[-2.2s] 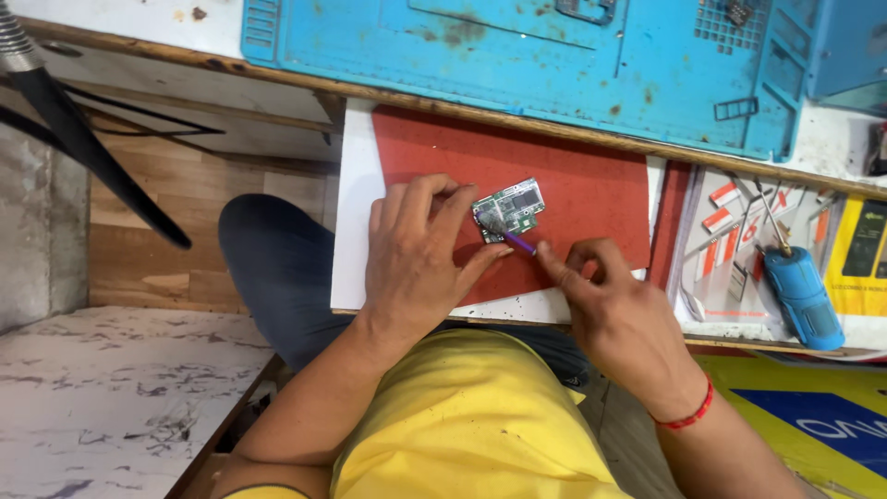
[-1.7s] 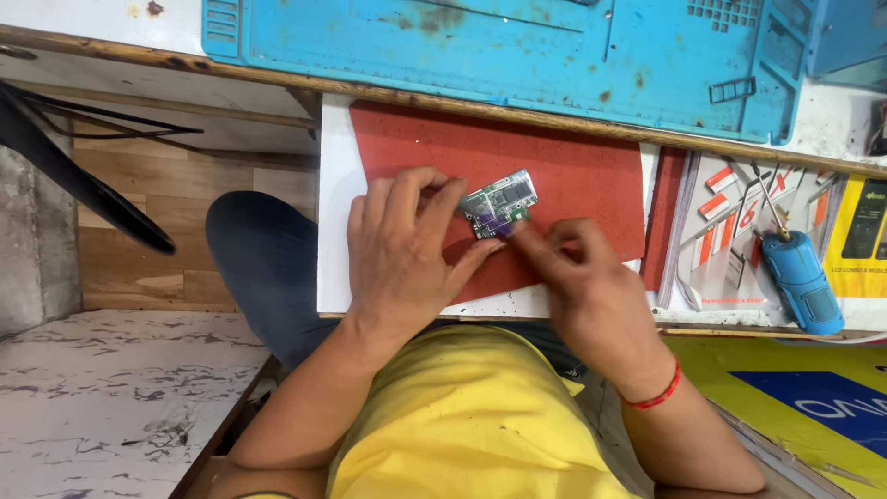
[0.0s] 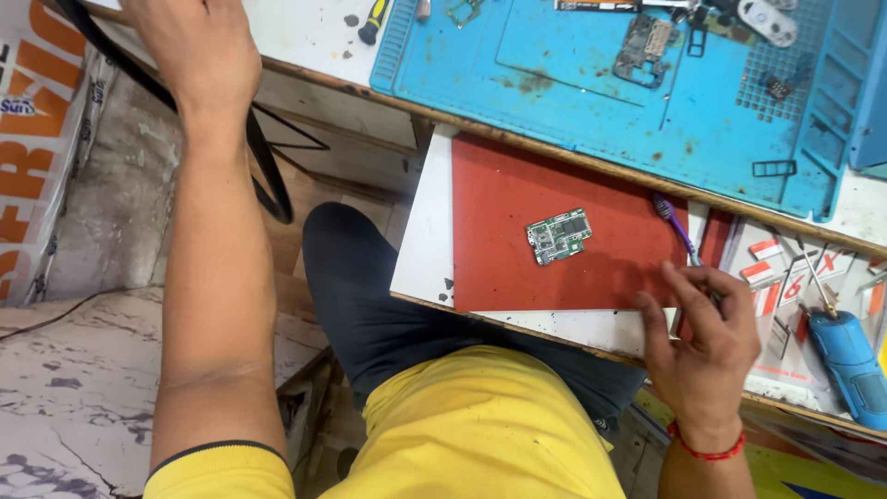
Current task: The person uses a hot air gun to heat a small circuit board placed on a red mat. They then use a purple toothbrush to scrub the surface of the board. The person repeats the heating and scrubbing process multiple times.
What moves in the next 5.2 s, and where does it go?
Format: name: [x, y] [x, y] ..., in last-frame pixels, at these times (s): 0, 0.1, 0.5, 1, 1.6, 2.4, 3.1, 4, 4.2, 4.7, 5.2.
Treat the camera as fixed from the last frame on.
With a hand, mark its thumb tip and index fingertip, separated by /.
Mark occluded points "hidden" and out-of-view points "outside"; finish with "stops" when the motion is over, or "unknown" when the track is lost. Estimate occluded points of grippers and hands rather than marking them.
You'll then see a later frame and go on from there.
black hot air gun: hidden outside [475, 275] [414, 289] [410, 247] [410, 255] [418, 253] [417, 260] [415, 253] [424, 254] [437, 260]
small green circuit board: [559, 236] [559, 236] [559, 236] [559, 236] [555, 237] [552, 228] [548, 222] stops
right hand: [647, 295]/[670, 266] [642, 290]/[675, 254] [588, 317]/[593, 247] [507, 318]/[513, 253] [593, 250]/[576, 206] [593, 246]/[584, 205] [582, 233]/[572, 192] stops

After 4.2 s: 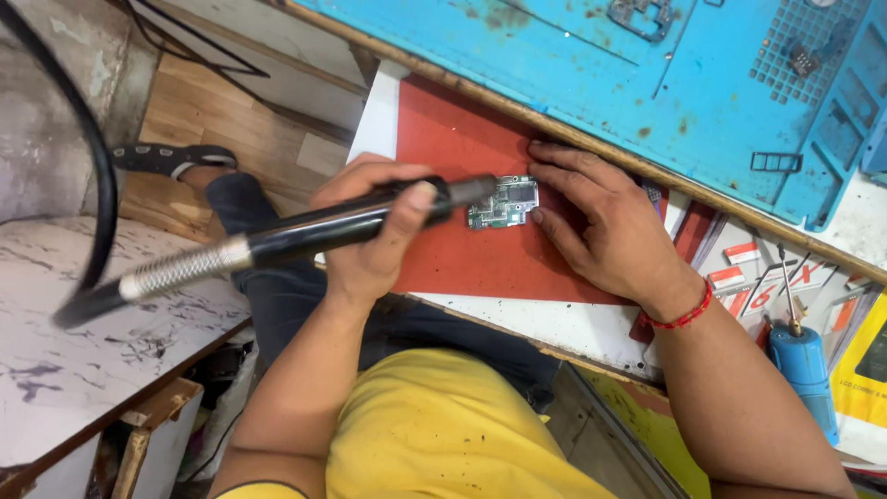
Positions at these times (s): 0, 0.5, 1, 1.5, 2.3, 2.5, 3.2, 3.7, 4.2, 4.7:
black hot air gun: [326, 229] [340, 230] [356, 239] [353, 241] [337, 230] [337, 233] [335, 221] [330, 235] [326, 223] [333, 228]
left hand: [435, 201]/[428, 181] [443, 208]/[439, 195] [444, 211]/[435, 191] [443, 210]/[431, 180] [441, 208]/[434, 191] [434, 198]/[424, 185] [439, 196]/[430, 184] [431, 203]/[422, 187] [427, 190]/[420, 180] [433, 196]/[419, 173]

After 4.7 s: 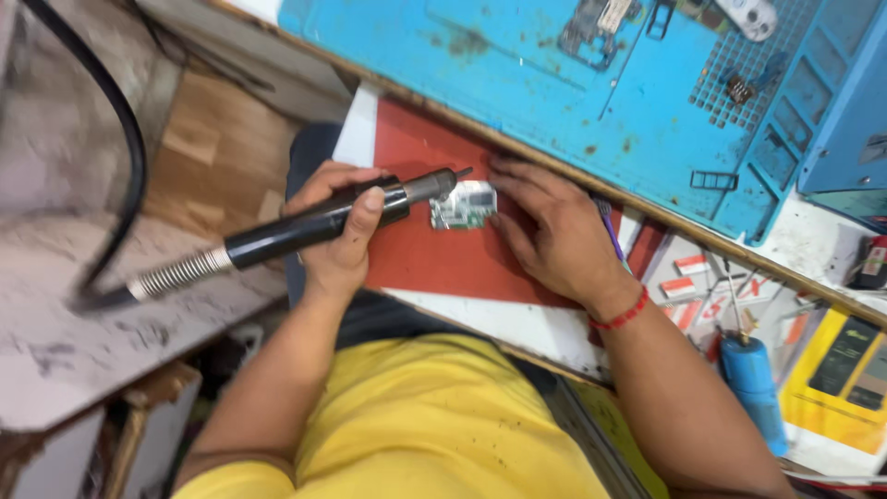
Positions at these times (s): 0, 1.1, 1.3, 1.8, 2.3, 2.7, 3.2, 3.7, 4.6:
black hot air gun: [305, 229] [322, 232] [325, 239] [334, 233] [339, 244] [320, 231] [323, 239] [316, 245] [324, 247]
left hand: [393, 204]/[387, 183] [413, 214]/[405, 186] [413, 217]/[403, 191] [422, 221]/[413, 192] [419, 226]/[412, 199] [402, 216]/[400, 193] [411, 235]/[405, 208] [407, 237]/[400, 204] [413, 245]/[404, 202]
right hand: [498, 219]/[492, 179] [508, 224]/[500, 179] [511, 221]/[505, 179] [510, 226]/[502, 185] [507, 227]/[501, 186] [511, 227]/[506, 189] [509, 235]/[497, 190] [509, 227]/[501, 185] [504, 227]/[496, 180]

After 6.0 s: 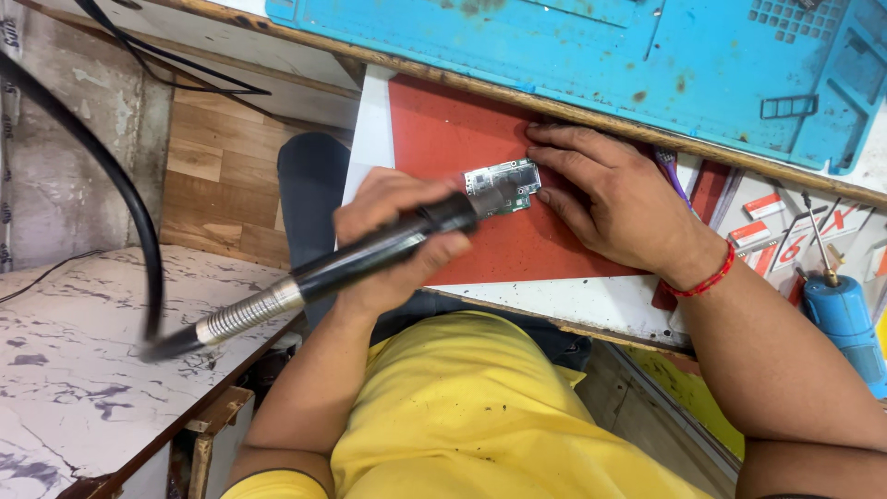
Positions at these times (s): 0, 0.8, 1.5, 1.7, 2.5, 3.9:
black hot air gun: [367, 254] [358, 255] [367, 258] [366, 254] [349, 241] [360, 244]
left hand: [464, 237]/[442, 185] [452, 228]/[439, 192] [463, 238]/[444, 194] [461, 238]/[441, 190] [451, 222]/[429, 182] [460, 229]/[439, 185]

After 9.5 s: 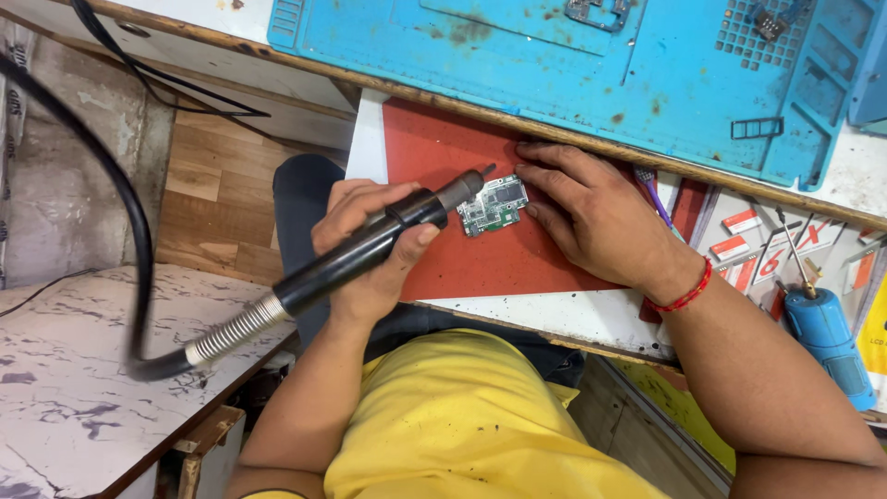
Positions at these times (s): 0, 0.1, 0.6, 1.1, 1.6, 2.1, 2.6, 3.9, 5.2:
black hot air gun: [346, 258] [357, 272] [354, 273] [355, 277] [353, 274] [344, 270] [339, 257] [359, 268] [338, 262]

